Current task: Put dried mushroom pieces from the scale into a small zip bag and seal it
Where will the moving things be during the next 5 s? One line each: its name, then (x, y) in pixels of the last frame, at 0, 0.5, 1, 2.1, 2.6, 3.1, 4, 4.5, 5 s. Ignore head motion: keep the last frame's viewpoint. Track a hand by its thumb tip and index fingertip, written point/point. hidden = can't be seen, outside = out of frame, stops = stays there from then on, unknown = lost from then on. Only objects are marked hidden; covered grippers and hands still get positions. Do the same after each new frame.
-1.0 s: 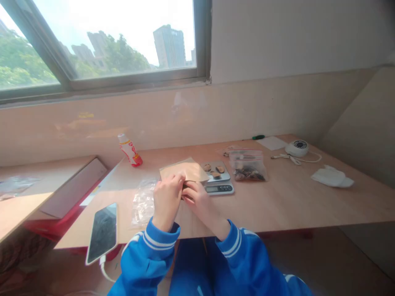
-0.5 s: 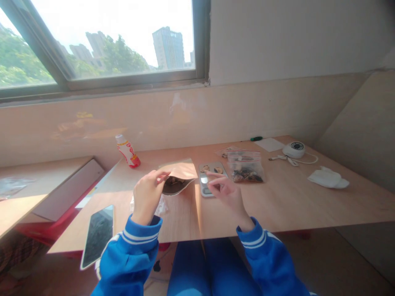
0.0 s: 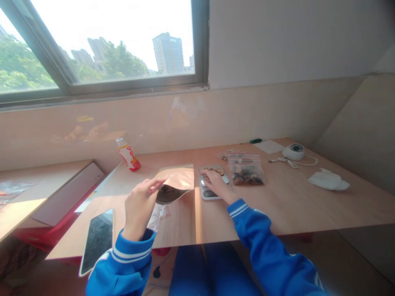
tan dried mushroom slice: (205, 174) (209, 175) (213, 175) (213, 176) (213, 176) (213, 176) hidden hidden hidden
dark dried mushroom piece: hidden hidden hidden hidden hidden hidden (210, 190) (220, 176) hidden
left hand: (161, 184)/(165, 182) (161, 186)/(165, 183) (162, 187)/(166, 184) (176, 192)/(180, 187) (178, 198)/(184, 192) (179, 199)/(184, 193) (174, 197)/(179, 191) (173, 199)/(178, 194) (153, 201)/(153, 194)
right hand: (206, 181)/(200, 175) (210, 182)/(206, 171) (215, 181)/(213, 171) (201, 204)/(190, 200) unknown

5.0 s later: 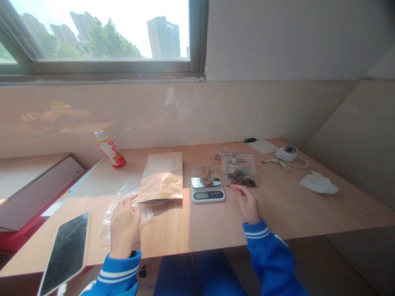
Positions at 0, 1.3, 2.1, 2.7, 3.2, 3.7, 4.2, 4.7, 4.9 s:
brown kraft paper pouch: (163, 178) (163, 178) (167, 178) (168, 180) (169, 181) (167, 182) (160, 181) (156, 185) (156, 184)
round dark dried mushroom piece: hidden hidden hidden hidden hidden hidden (170, 205) (197, 182) (197, 182)
left hand: (136, 204)/(137, 196) (118, 207)/(113, 197) (156, 201)/(161, 192) (162, 199)/(164, 192) (162, 203)/(165, 197) (159, 201)/(161, 196) (145, 196)/(146, 192) (128, 208)/(136, 199) (118, 209)/(122, 201)
right hand: (237, 189)/(231, 187) (181, 236)/(172, 236) (170, 224)/(162, 206) (175, 203)/(167, 197) unknown

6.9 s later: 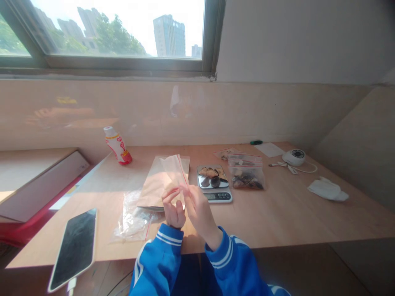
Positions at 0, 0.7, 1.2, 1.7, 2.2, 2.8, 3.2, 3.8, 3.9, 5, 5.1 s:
small clear zip bag with red seal: (171, 175) (178, 181) (177, 184) (184, 182) (191, 180) stops
dark dried mushroom cap: (215, 182) (215, 182) (215, 182) (218, 181) (229, 177) (190, 180) hidden hidden hidden hidden hidden
brown dried mushroom chunk: hidden hidden hidden hidden (210, 173) (209, 174) (208, 174) (215, 168) (214, 163) (195, 183) (195, 183)
left hand: (178, 200)/(178, 192) (176, 198)/(176, 196) (172, 195)/(172, 195) unknown
right hand: (185, 194)/(179, 187) (187, 194)/(192, 202) (222, 174)/(224, 170) (215, 180)/(218, 175) (225, 178)/(223, 173) (203, 173)/(200, 161) (203, 182)/(202, 169) (211, 171)/(212, 162) (208, 168)/(208, 157) (204, 173)/(201, 169) (204, 173)/(202, 170)

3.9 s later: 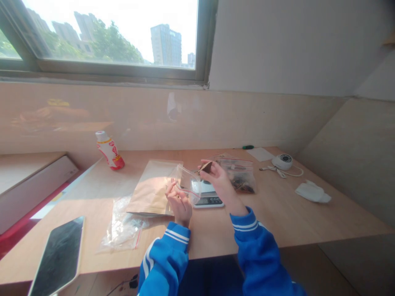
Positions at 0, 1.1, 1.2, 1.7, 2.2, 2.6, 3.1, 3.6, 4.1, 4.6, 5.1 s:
small clear zip bag with red seal: (184, 185) (183, 184) (183, 184) (183, 183) (181, 184) (183, 185) (182, 185) (186, 182) (206, 196) (210, 205) (212, 203)
brown dried mushroom chunk: (207, 168) (188, 188) (188, 188) (189, 189) hidden hidden hidden hidden hidden hidden hidden
orange-brown dried mushroom slice: hidden hidden hidden (191, 169) (179, 186) (181, 187) (180, 187) (182, 181) hidden hidden hidden
small dark dried mushroom piece: hidden hidden hidden hidden hidden (208, 175) (179, 185) hidden hidden hidden hidden
left hand: (181, 193)/(181, 193) (180, 193)/(178, 192) (179, 193)/(178, 193) (180, 192)/(178, 189) (176, 192)/(173, 186) (177, 194)/(177, 191) (176, 193)/(173, 189) (179, 195)/(179, 191) (189, 191)/(191, 189) (195, 190)/(196, 191) (197, 192)/(196, 194)
right hand: (200, 173)/(201, 162) (198, 178)/(195, 174) (198, 178)/(196, 175) (193, 168)/(189, 167) (198, 167)/(192, 164) (210, 176)/(207, 174) (189, 176)/(184, 170) (192, 191)/(194, 178) (223, 188)/(215, 186) (230, 194)/(229, 194) (234, 194)/(228, 192)

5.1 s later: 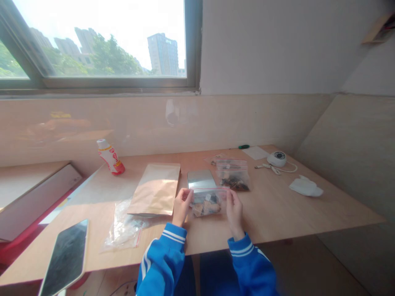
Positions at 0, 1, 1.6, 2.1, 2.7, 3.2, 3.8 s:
left hand: (193, 192)/(193, 194) (192, 192)/(190, 197) (194, 193)/(194, 194) (194, 193)/(191, 197) (196, 195)/(197, 194) (196, 195)/(194, 197) (199, 199)/(200, 200)
right hand: (228, 192)/(223, 191) (229, 192)/(227, 193) (222, 193)/(222, 192) (223, 193)/(222, 193) (219, 195)/(218, 192) (218, 195)/(217, 193) (215, 197)/(215, 193)

